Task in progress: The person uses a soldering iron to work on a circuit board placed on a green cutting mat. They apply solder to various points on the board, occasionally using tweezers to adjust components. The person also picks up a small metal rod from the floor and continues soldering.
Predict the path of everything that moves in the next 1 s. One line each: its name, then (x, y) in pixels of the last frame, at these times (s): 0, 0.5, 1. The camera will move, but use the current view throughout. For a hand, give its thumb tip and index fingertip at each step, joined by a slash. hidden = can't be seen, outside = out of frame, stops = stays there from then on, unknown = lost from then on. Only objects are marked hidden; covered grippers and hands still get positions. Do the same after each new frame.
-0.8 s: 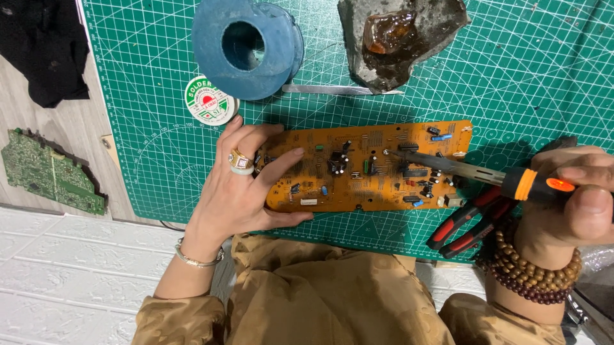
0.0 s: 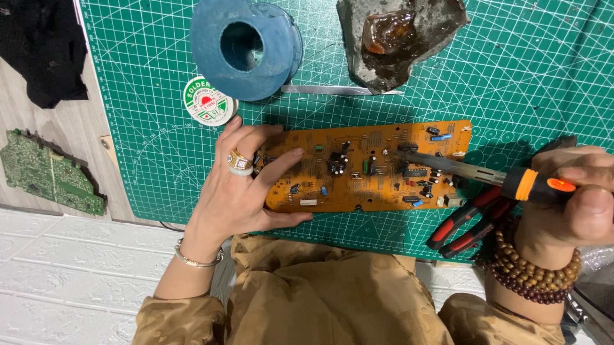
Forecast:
right hand: (596, 193)/(566, 180) (590, 192)/(564, 180) (578, 188)/(553, 181)

